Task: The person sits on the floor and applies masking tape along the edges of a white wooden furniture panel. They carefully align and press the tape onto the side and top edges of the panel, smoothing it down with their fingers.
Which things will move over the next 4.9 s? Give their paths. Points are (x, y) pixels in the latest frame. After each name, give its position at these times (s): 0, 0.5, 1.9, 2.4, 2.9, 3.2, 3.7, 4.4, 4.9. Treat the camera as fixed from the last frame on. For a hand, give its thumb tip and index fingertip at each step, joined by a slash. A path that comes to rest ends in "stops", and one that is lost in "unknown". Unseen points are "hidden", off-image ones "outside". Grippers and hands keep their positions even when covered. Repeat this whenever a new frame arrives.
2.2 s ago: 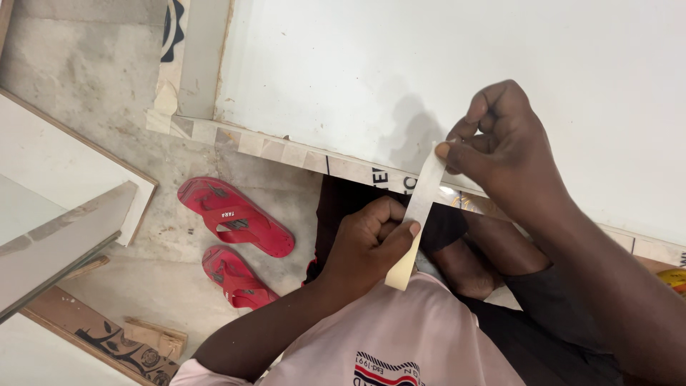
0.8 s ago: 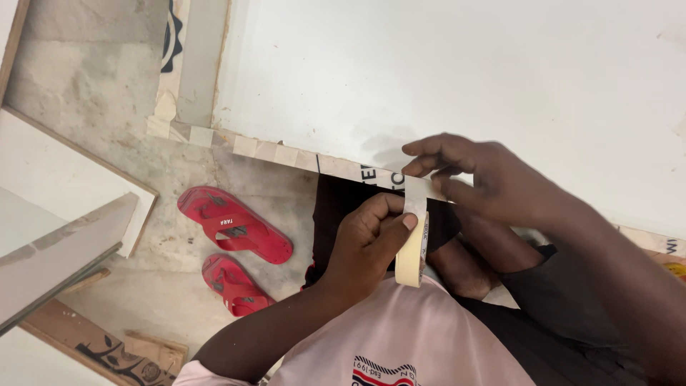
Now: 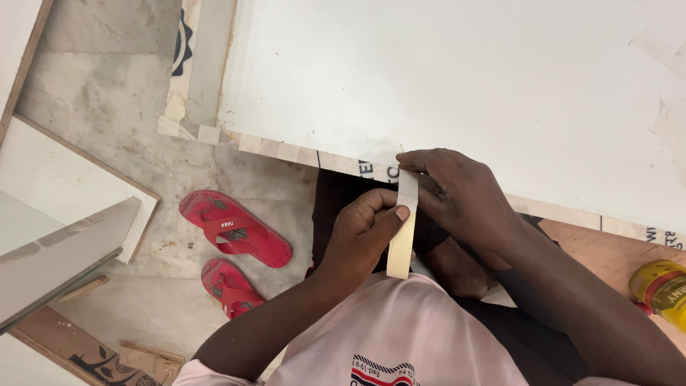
roll of cream masking tape: (401, 242) (388, 233) (391, 180) (383, 171) (390, 172) (414, 197) (402, 228) (387, 221) (367, 198)
left hand: (403, 211)/(412, 212) (395, 205)/(398, 209) (392, 149)/(393, 148) (376, 140)/(381, 143) (372, 136)/(379, 132) (402, 167)/(405, 164) (398, 208)/(403, 199) (387, 217)/(393, 190) (387, 160)/(383, 154)
right hand: (411, 188)/(406, 157) (415, 187)/(404, 157) (384, 144)/(403, 116) (371, 132)/(392, 106) (380, 123)/(390, 105) (382, 128)/(401, 109) (391, 144)/(418, 90) (379, 250)/(392, 224) (357, 210)/(370, 213)

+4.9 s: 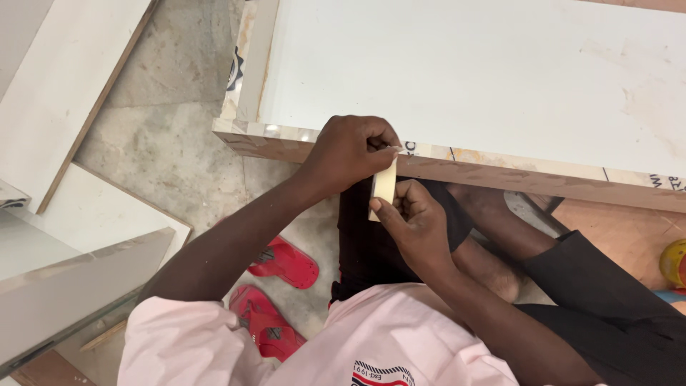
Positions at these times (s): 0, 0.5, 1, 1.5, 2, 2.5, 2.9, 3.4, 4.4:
roll of cream masking tape: (383, 191) (379, 202) (378, 207) (379, 206) (378, 196) (379, 190) (381, 191) (368, 192) (359, 203)
left hand: (395, 152)/(391, 149) (399, 113)/(392, 113) (398, 114)/(392, 114) (400, 112)/(395, 113) (390, 142)/(391, 138) (405, 154)/(385, 143) (396, 160)/(386, 143) (391, 158)/(387, 143) (366, 175)/(352, 172)
right hand: (375, 202)/(387, 205) (384, 188)/(380, 199) (385, 184)/(385, 174) (385, 173)/(383, 182) (385, 165)/(380, 175) (388, 161)/(382, 172) (393, 163)/(384, 168) (395, 168)/(390, 165) (361, 199)/(379, 162)

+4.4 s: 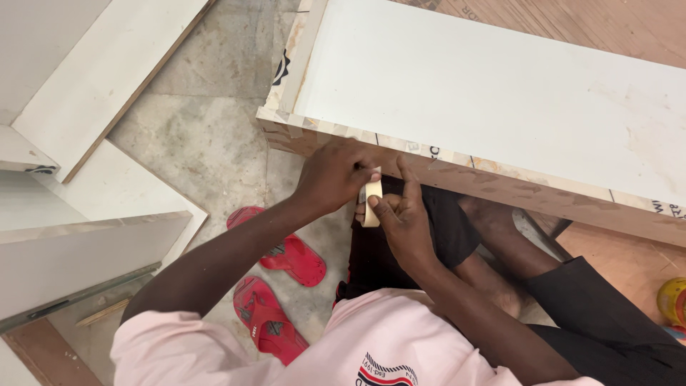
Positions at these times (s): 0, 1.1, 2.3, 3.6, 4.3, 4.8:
roll of cream masking tape: (370, 202) (367, 208) (366, 197) (583, 254) outside outside
left hand: (380, 175)/(367, 171) (398, 130)/(387, 128) (381, 167)/(378, 145) (515, 168)/(511, 154) (545, 196)/(546, 180) (507, 206)/(514, 187)
right hand: (372, 197)/(393, 167) (378, 182)/(371, 191) (381, 171)/(371, 173) (584, 249)/(607, 234) outside outside

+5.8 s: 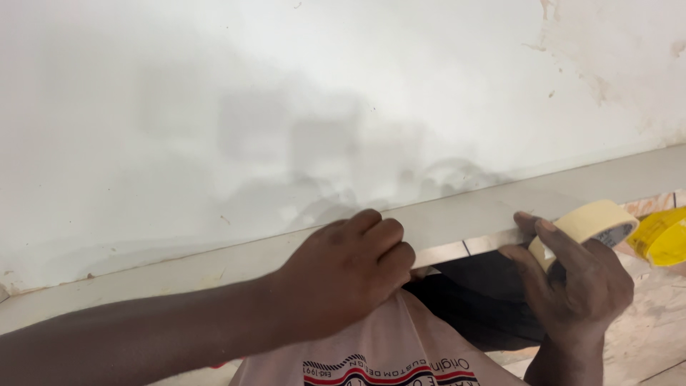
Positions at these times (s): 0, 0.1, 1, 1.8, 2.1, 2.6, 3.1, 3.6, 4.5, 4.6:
roll of cream masking tape: (584, 233) (583, 229) (525, 249) (536, 234) (482, 254) (479, 250) (485, 259) (479, 255) (464, 223) (467, 225)
left hand: (403, 280)/(389, 267) (399, 269)/(391, 257) (468, 169)/(456, 165) (550, 163)/(508, 164) (511, 138)/(483, 144) (510, 143)/(487, 145) (510, 149)/(481, 156) (496, 151)/(471, 158) (458, 209)/(487, 158) (448, 214)/(456, 167)
right hand: (500, 244)/(548, 224) (499, 238)/(544, 214) (573, 246)/(565, 182) (568, 240)/(595, 165) (499, 240)/(493, 203) (503, 234)/(489, 237) (516, 246)/(503, 259) (495, 230)/(485, 238) (484, 200)/(476, 208) (485, 195)/(477, 206)

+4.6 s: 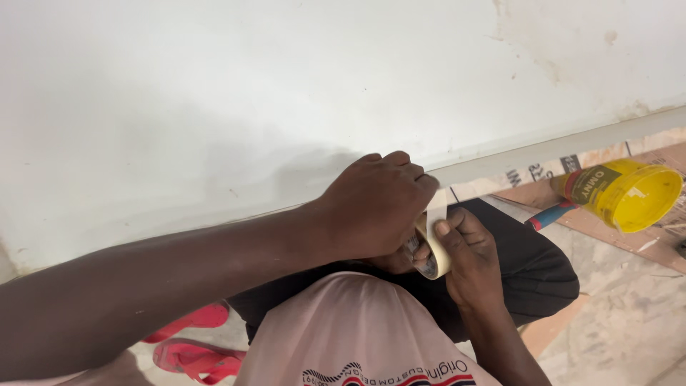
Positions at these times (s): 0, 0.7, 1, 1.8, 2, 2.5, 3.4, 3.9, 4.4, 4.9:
roll of cream masking tape: (428, 251) (408, 213) (395, 203) (378, 195) (334, 217) (435, 225) (453, 186) (465, 196) (464, 188) (425, 219)
left hand: (406, 241)/(412, 200) (406, 175)/(414, 156) (404, 179)/(409, 158) (400, 172)/(408, 161) (398, 170)/(413, 160) (421, 163)/(406, 113) (415, 176)/(386, 164) (378, 184)/(359, 175) (402, 162)/(378, 160) (371, 159)/(353, 148)
right hand: (442, 224)/(436, 234) (424, 182)/(413, 186) (414, 171)/(412, 178) (390, 166)/(382, 170) (356, 181)/(346, 182) (434, 229)/(455, 205) (418, 202)/(442, 176) (426, 204)/(458, 190) (427, 202)/(462, 185) (408, 233)/(436, 190)

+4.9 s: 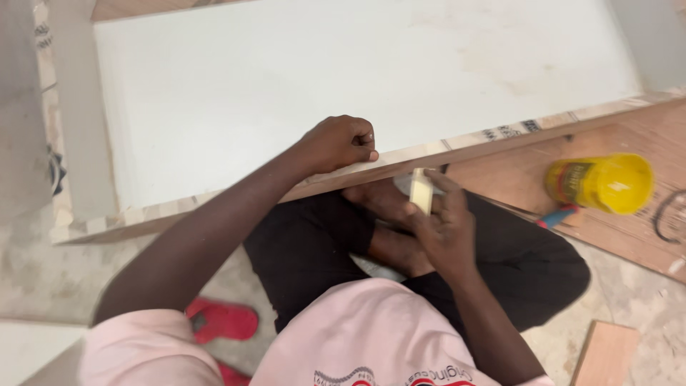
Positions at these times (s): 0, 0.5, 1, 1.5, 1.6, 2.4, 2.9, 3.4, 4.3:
roll of cream masking tape: (420, 194) (410, 184) (404, 171) (401, 201) stops
left hand: (377, 157)/(365, 153) (390, 154)/(375, 160) (404, 135)/(390, 139) (395, 108)/(380, 111) (395, 107)/(380, 110) (393, 107)/(380, 115) (397, 109)/(381, 114) (396, 110)/(381, 109) (387, 110)/(376, 118)
right hand: (406, 204)/(426, 171) (397, 204)/(420, 153) (399, 181)/(421, 145) (405, 177)/(397, 173) (406, 175)/(397, 172) (404, 165)/(400, 174) stops

